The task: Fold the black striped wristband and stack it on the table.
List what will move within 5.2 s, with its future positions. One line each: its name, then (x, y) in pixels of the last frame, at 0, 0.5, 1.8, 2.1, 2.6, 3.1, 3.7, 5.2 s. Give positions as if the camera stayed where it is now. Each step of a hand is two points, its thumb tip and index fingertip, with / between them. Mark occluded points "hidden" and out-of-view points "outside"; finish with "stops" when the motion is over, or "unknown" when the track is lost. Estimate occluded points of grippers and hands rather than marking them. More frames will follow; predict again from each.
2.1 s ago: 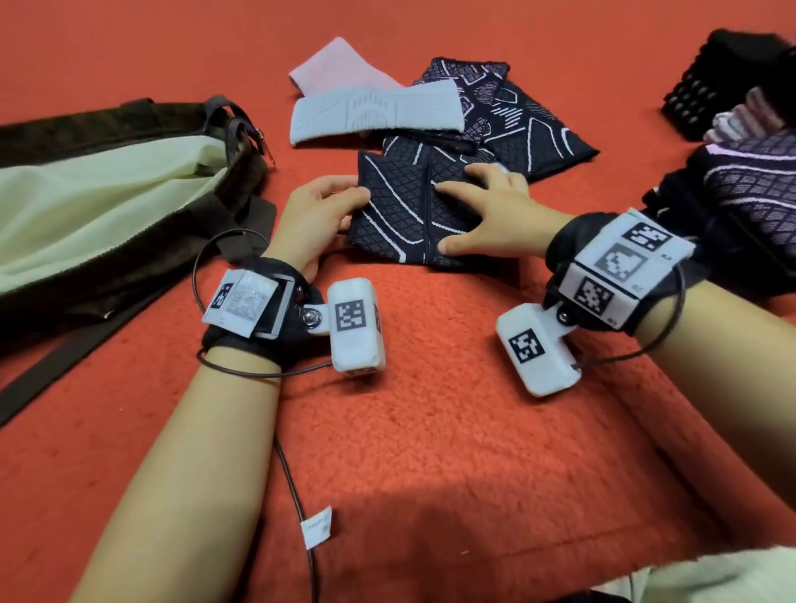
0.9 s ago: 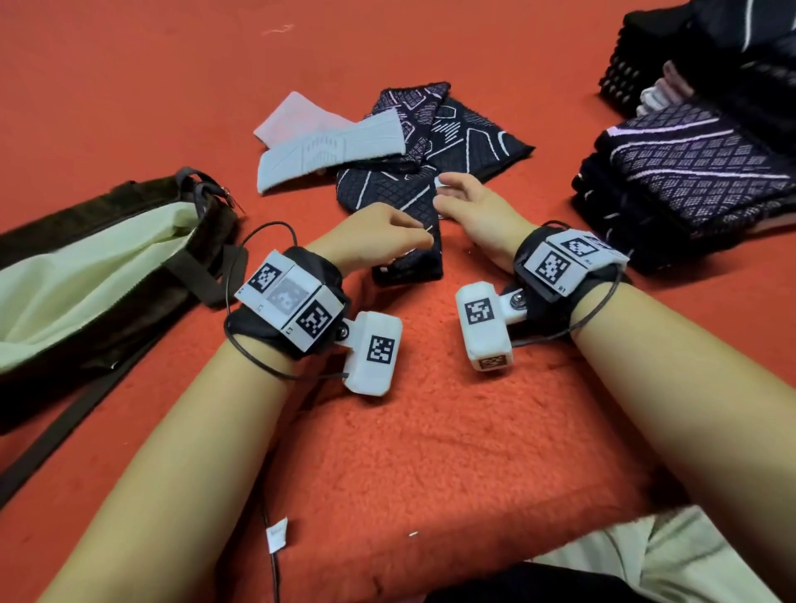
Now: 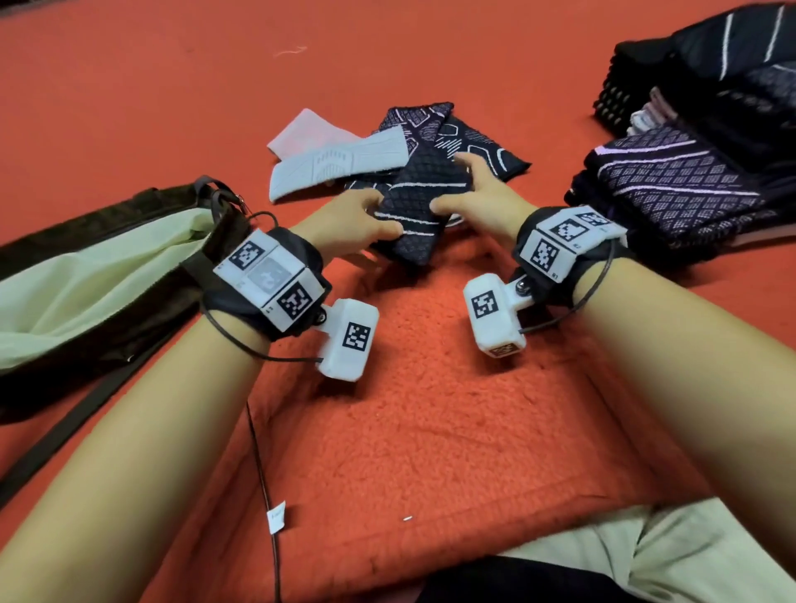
black striped wristband: (418, 206) (424, 180) (610, 115) (666, 141) (655, 153) (631, 173) (651, 159) (637, 149)
black striped wristband: (363, 185) (363, 185) (363, 185) (363, 185) (363, 185) (363, 185) (363, 185) (382, 195)
left hand: (400, 227)/(399, 216) (376, 181)/(361, 129) (551, 103)/(561, 85) (621, 112)/(634, 105) (623, 116)/(637, 113) (599, 153)/(617, 147) (596, 114)/(619, 109) (364, 193)/(359, 191)
right hand: (421, 201)/(448, 158) (440, 177)/(465, 159) (676, 129)/(661, 99) (730, 161)/(723, 113) (719, 160)/(710, 129) (669, 195)/(680, 163) (693, 174)/(693, 143) (405, 201)/(401, 191)

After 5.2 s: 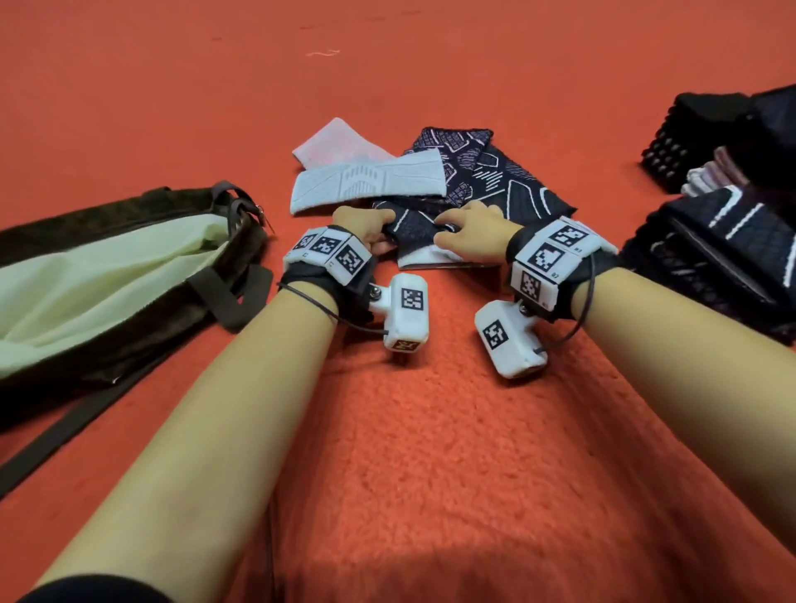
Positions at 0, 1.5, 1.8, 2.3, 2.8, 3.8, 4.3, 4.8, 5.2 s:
black striped wristband: (414, 224) (378, 284) (402, 297) (373, 301) (367, 301) (409, 293) (412, 295) (410, 294) (404, 254)
left hand: (395, 218)/(392, 217) (307, 276)/(313, 260) (321, 283)/(328, 270) (317, 276)/(333, 264) (320, 278)/(333, 264) (409, 287)/(401, 265) (383, 299)/(411, 271) (409, 247)/(392, 266) (375, 206)/(387, 215)
right hand: (440, 235)/(434, 220) (450, 279)/(454, 264) (476, 289)/(499, 288) (386, 282)/(392, 261) (385, 307)/(372, 273) (423, 315)/(411, 243) (422, 316)/(419, 240) (434, 312)/(428, 235) (434, 271)/(440, 229)

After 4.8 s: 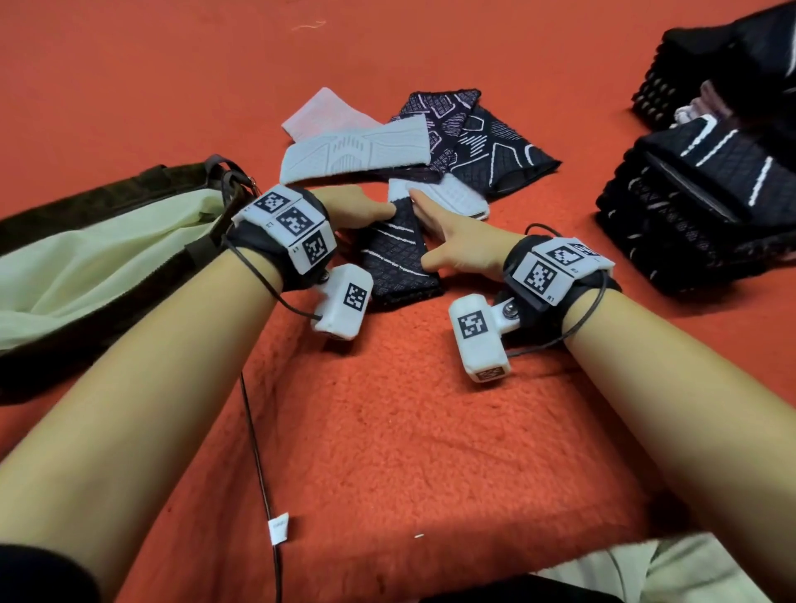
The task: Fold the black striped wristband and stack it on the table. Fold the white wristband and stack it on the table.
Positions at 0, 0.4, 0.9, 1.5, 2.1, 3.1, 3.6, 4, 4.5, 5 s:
black striped wristband: (400, 254) (390, 213) (465, 139) (665, 114) (658, 150) (688, 181) (696, 150) (723, 136) stops
white wristband: (445, 195) (445, 195) (445, 195) (445, 195) (445, 195) (445, 195) (445, 195) (445, 195) (433, 202) (429, 204)
left hand: (396, 207)/(382, 228) (358, 166)/(369, 174) (421, 103)/(441, 128) (642, 85)/(653, 120) (672, 96)/(661, 101) (764, 148)/(737, 113) (707, 87)/(713, 78) (466, 146)/(479, 146) (393, 209)/(387, 224) (399, 215)/(386, 229)
right hand: (423, 268)/(414, 195) (418, 226)/(424, 186) (517, 125)/(514, 98) outside/(772, 96) (785, 136)/(754, 122) outside/(764, 154) outside (570, 154)/(550, 148) (488, 206)/(490, 224) (477, 224)/(480, 233)

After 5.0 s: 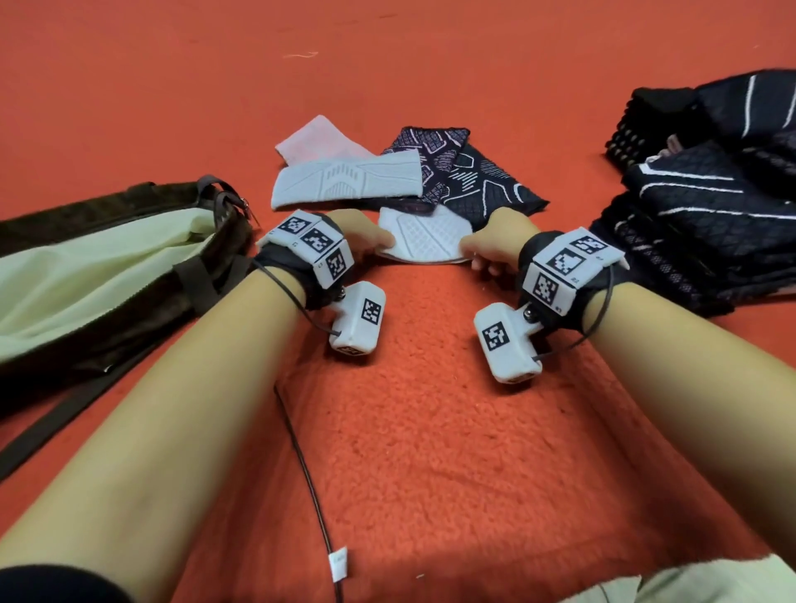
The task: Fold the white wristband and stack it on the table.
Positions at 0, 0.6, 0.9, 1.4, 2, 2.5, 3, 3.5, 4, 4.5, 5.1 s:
white wristband: (424, 234) (354, 277) (355, 278) (361, 286) (371, 295) (349, 299) (352, 298) (359, 292) (397, 289) stops
left hand: (393, 242)/(381, 256) (294, 272)/(287, 277) (301, 289)/(290, 283) (279, 273)/(281, 269) (300, 296)/(298, 277) (300, 299)/(300, 278) (301, 298)/(301, 277) (326, 279)/(329, 259) (397, 274)/(393, 279) (385, 267)/(404, 261) (392, 258)/(382, 261)
right hand: (469, 254)/(473, 264) (424, 248)/(427, 257) (416, 226)/(433, 229) (455, 273)/(460, 269) (420, 255)/(428, 252) (370, 281)/(378, 298) (394, 310)/(373, 252) (375, 318)/(368, 265) (426, 290)/(410, 250) (411, 306)/(408, 267) (420, 312)/(409, 272)

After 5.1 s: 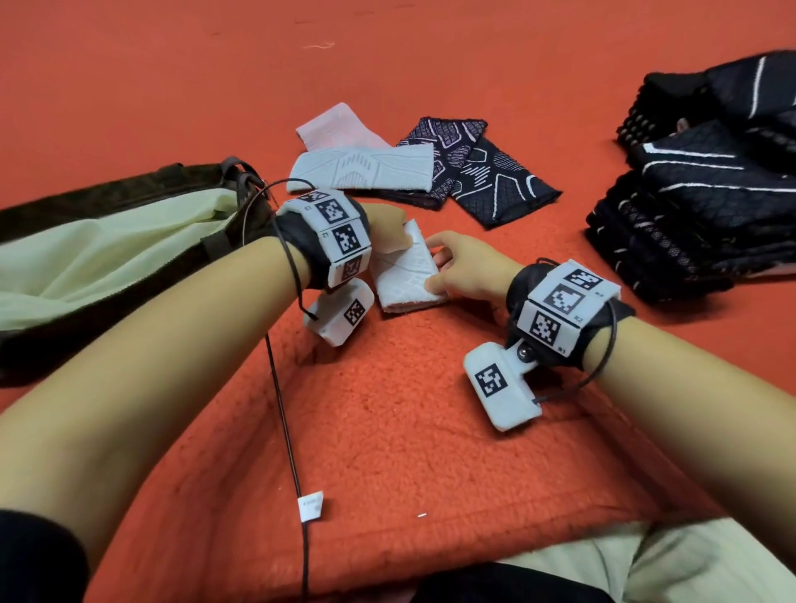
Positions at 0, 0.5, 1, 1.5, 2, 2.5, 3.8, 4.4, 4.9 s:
white wristband: (405, 271) (410, 244) (547, 154) (656, 150) (634, 176) (654, 208) (709, 171) (709, 171) hidden
left hand: (403, 236)/(393, 241) (416, 182)/(402, 191) (599, 74)/(605, 102) (712, 101)/(726, 88) (696, 122)/(705, 122) (757, 173)/(736, 135) (464, 128)/(467, 128) (321, 160)/(300, 174) (307, 178)/(305, 168)
right hand: (429, 288)/(418, 251) (454, 269)/(443, 240) (649, 152)/(645, 130) outside/(792, 125) outside/(771, 145) outside/(780, 165) (553, 141)/(535, 144) (428, 172)/(439, 179) (427, 171)/(444, 175)

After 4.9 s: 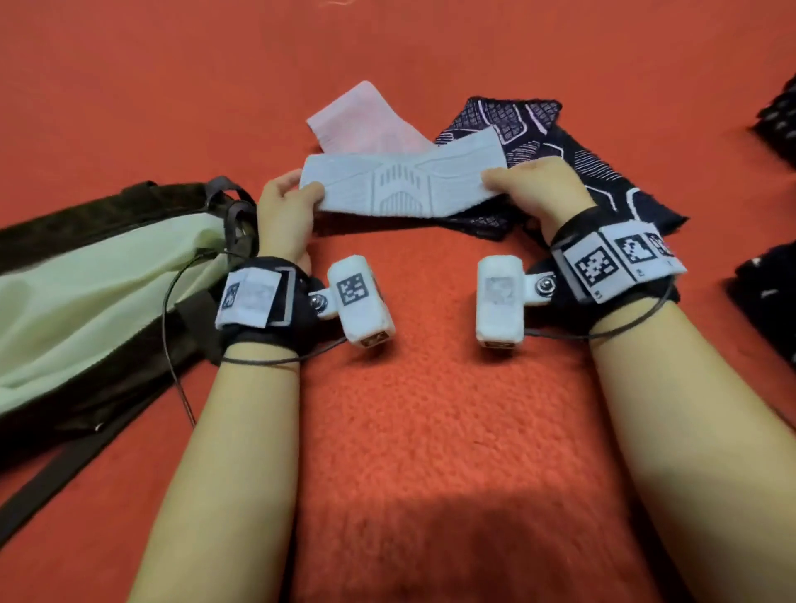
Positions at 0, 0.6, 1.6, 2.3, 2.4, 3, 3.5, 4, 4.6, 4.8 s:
white wristband: (404, 182) (417, 217) (418, 213) (437, 210) (438, 204) (442, 207) (443, 206) (420, 201) (366, 247) (366, 246)
left hand: (320, 192)/(318, 177) (367, 214)/(367, 190) (410, 189)/(412, 188) (445, 214)/(405, 197) (447, 250)/(406, 208) (424, 241)/(416, 202) (431, 237)/(431, 233) (380, 197)/(379, 166) (324, 237)/(315, 249) (321, 247)/(327, 238)
right hand: (482, 181)/(508, 190) (470, 186)/(478, 175) (424, 243)/(412, 194) (454, 193)/(457, 160) (456, 184)/(463, 156) (473, 201)/(470, 169) (475, 207)/(472, 165) (459, 226)/(443, 206) (392, 251)/(394, 216) (397, 245)/(383, 212)

